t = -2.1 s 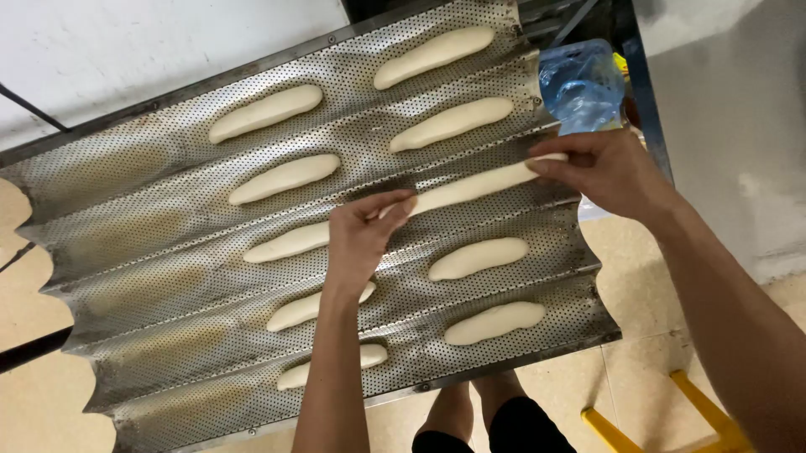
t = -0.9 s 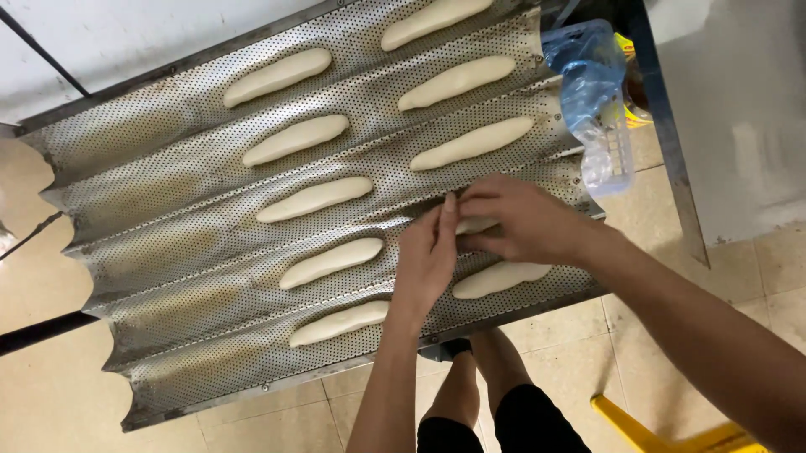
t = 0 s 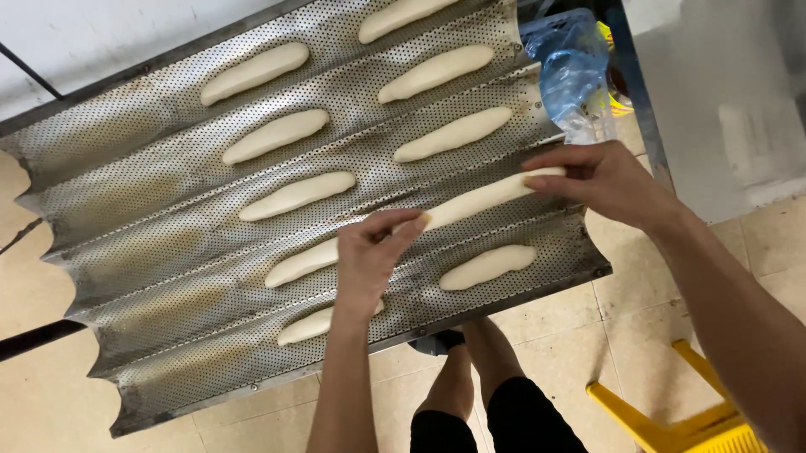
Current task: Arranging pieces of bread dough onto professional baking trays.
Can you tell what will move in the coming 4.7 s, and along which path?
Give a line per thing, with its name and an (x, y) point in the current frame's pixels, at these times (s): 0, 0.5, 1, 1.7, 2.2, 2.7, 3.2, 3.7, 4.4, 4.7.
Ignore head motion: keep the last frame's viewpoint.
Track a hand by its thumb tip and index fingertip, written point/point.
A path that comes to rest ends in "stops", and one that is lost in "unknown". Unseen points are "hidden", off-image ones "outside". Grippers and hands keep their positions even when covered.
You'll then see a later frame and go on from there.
bread dough piece: (485, 198) (485, 199) (469, 181) (469, 181) (469, 181) (469, 181) (469, 181) (469, 181) (469, 181) hidden
bread dough piece: (487, 267) (487, 267) (487, 267) (490, 257) (495, 247) (493, 240) (502, 246) (481, 226) hidden hidden
left hand: (422, 226)/(421, 218) (423, 222)/(420, 210) (430, 229)/(430, 216) (494, 260)/(481, 242) (447, 260)/(449, 249) (430, 267)/(421, 259) (456, 274)/(449, 259) (309, 379)/(304, 353) unknown
right hand: (536, 184)/(528, 167) (543, 182)/(540, 163) (515, 232)/(504, 215) (514, 265)/(498, 237) (557, 228)/(547, 210) (560, 223)/(551, 206) (560, 236)/(554, 216) (536, 200)/(532, 181) outside outside

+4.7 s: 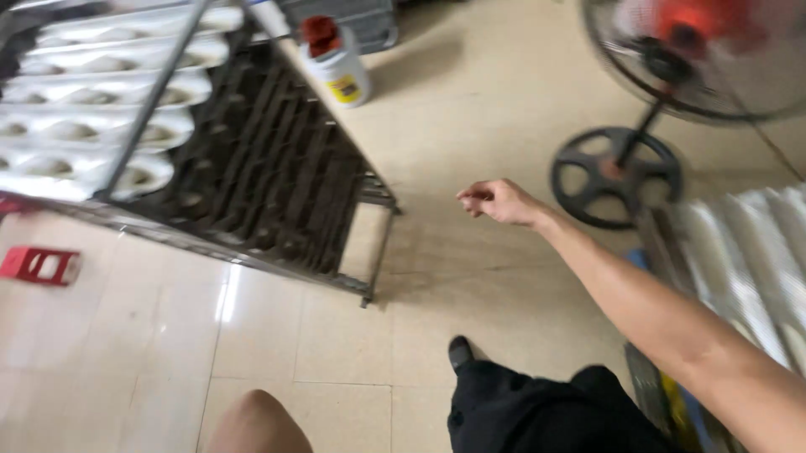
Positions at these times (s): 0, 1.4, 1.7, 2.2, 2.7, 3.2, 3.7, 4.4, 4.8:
perforated metal baguette tray: (101, 107) (366, 307) (373, 286) (615, 251) (714, 326) (734, 338) (796, 337) stops
bread dough piece: hidden (241, 213) (222, 211) (551, 38) (732, 125) (748, 143) (792, 159) outside outside
bread dough piece: hidden (228, 239) (222, 248) (516, 84) (679, 149) (695, 170) (761, 188) stops
bread dough piece: hidden (211, 274) (213, 293) (479, 129) (627, 171) (648, 193) (713, 209) stops
bread dough piece: hidden (188, 310) (207, 348) (442, 170) (578, 192) (603, 212) (663, 228) stops
bread dough piece: hidden (163, 358) (205, 412) (413, 215) (537, 216) (566, 237) (626, 248) stops
bread dough piece: hidden (328, 237) (340, 197) (720, 126) outside outside outside stops
bread dough piece: hidden (320, 275) (343, 235) (680, 180) (805, 279) outside outside stops
bread dough piece: hidden (312, 313) (343, 280) (631, 227) (745, 298) (788, 317) outside stops
bread dough piece: hidden (326, 319) (374, 320) (590, 287) (662, 331) (692, 343) (768, 367) stops
bread dough piece: hidden (305, 371) (368, 384) (535, 321) (604, 337) (641, 351) (724, 358) stops
bread dough piece: hidden (434, 225) (451, 174) outside outside outside outside stops
left hand: (199, 372)/(210, 352) (211, 389)/(244, 349) (221, 438)/(230, 416) unknown
right hand: (474, 204)/(462, 200) (570, 254)/(554, 267) (661, 224)/(644, 236) outside outside outside outside (805, 165)/outside outside

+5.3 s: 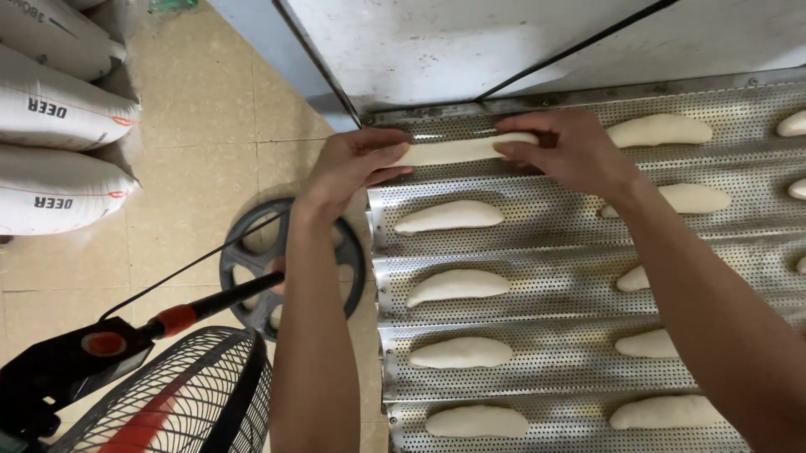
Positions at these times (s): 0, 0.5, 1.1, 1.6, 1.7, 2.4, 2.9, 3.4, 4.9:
bread dough piece: (456, 151) (452, 150) (433, 153) stops
bread dough piece: (450, 216) (450, 216) (443, 209) (441, 198) (445, 199) (442, 212) (414, 239) stops
bread dough piece: (458, 286) (458, 286) (458, 286) (458, 286) (458, 286) (458, 286) (437, 277) (432, 266) (401, 338)
bread dough piece: (460, 352) (460, 352) (460, 352) (460, 352) (460, 352) (460, 352) (460, 352) (460, 352) (437, 322)
left hand: (401, 144)/(405, 140) (401, 154)/(393, 145) (422, 178)/(441, 194) (432, 194)/(432, 172) (423, 198)/(423, 181) (399, 217)/(399, 197) (419, 251)/(427, 249) (425, 260)/(427, 233) (430, 295)/(436, 295)
right hand: (501, 148)/(496, 128) (508, 155)/(507, 131) (432, 237)/(418, 204) (482, 214)/(470, 180) (493, 209)/(485, 184) (507, 212)/(502, 193) (435, 293)/(423, 273) (476, 281)/(462, 245) (441, 340)/(434, 303)

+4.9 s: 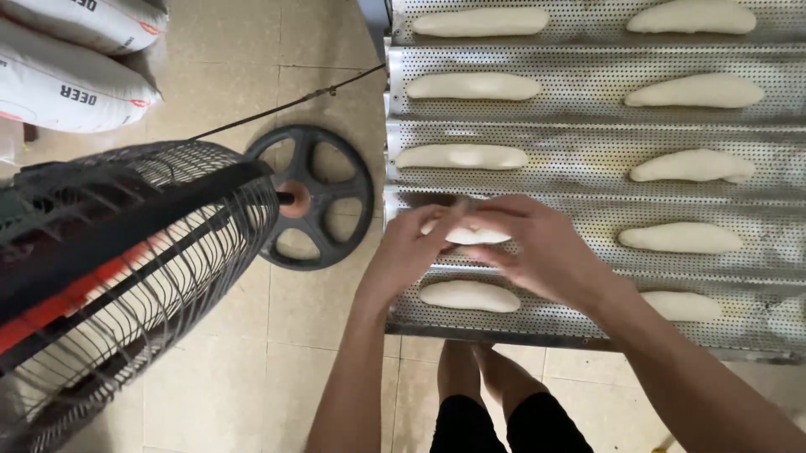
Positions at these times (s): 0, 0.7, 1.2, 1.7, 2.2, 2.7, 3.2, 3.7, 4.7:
bread dough piece: (469, 232) (469, 215) (477, 208) (494, 120) stops
bread dough piece: (470, 296) (470, 296) (470, 296) (470, 296) (476, 271) (484, 265) (485, 258) (503, 269) (575, 122)
bread dough piece: (691, 18) hidden hidden hidden hidden hidden hidden hidden outside
left hand: (461, 211)/(464, 217) (419, 205)/(422, 190) (425, 199)/(423, 187) (440, 230)/(441, 213) (480, 262)/(477, 246) (452, 253)/(452, 237) (407, 245)/(409, 235) (413, 263)/(415, 246) outside/(591, 1)
right hand: (467, 258)/(463, 222) (531, 214)/(522, 195) (539, 210)/(545, 190) (476, 268)/(470, 247) (492, 283)/(484, 239) (516, 259)/(513, 240) (552, 259)/(550, 238) (548, 274)/(540, 257) (621, 27)/outside

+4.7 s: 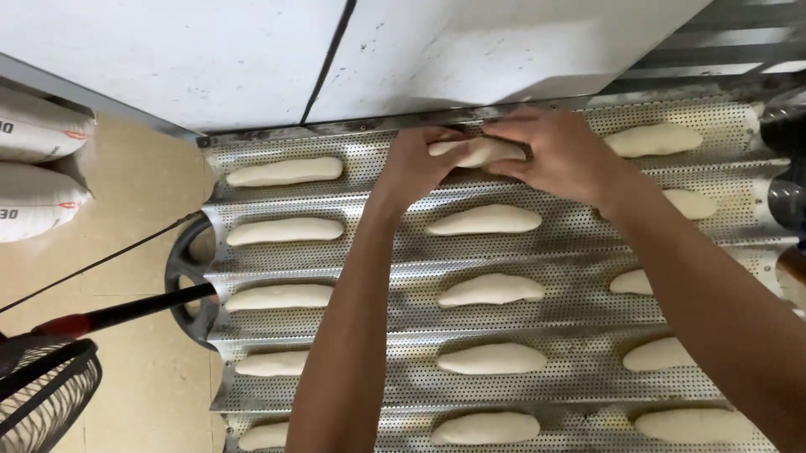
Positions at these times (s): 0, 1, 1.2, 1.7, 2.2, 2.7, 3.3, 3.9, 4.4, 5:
bread dough piece: (477, 151) (490, 154) (487, 155) (497, 160) stops
bread dough piece: (485, 220) (485, 220) (485, 220) (481, 231) (512, 214) (505, 225) (504, 221) (507, 244) stops
bread dough piece: (491, 291) (491, 291) (491, 291) (491, 291) (491, 291) (491, 291) (491, 291) (514, 301) (535, 297) (508, 296)
left hand: (464, 130)/(466, 142) (428, 160)/(426, 153) (427, 162)/(424, 152) (474, 205)/(472, 201) (502, 214)/(501, 201) (467, 215)/(461, 214) (442, 222)/(427, 213) (489, 259)/(497, 265) (509, 279)/(508, 247) (454, 280)/(452, 266)
right hand: (487, 176)/(478, 135) (538, 164)/(543, 141) (542, 165)/(543, 142) (479, 250)/(462, 230) (535, 231)/(522, 198) (551, 226)/(542, 205) (555, 223)/(554, 209) (500, 314)/(487, 281) (544, 299)/(528, 259) (544, 289)/(542, 267)

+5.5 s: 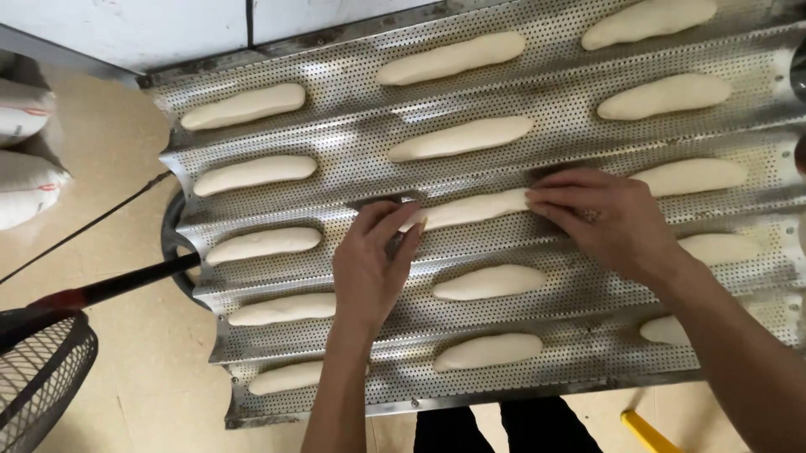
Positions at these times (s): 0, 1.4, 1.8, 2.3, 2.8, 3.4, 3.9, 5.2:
bread dough piece: (470, 209) (463, 166) stops
bread dough piece: (489, 282) (491, 250) (478, 249) (467, 236) stops
bread dough piece: (487, 351) (487, 351) (487, 351) (487, 351) (481, 318) (481, 300) (482, 302) hidden
bread dough piece: (649, 21) hidden hidden hidden hidden hidden hidden outside
left hand: (420, 224)/(414, 209) (451, 244)/(446, 227) (423, 250)/(413, 237) (426, 257)/(422, 235) (473, 275)/(485, 283) (448, 289)/(448, 267) (423, 292)/(416, 278) outside
right hand: (538, 214)/(529, 196) (554, 235)/(545, 216) (555, 233)/(549, 212) (541, 253)/(536, 232) (492, 322)/(475, 295) (541, 280)/(529, 253) (555, 280)/(553, 256) outside

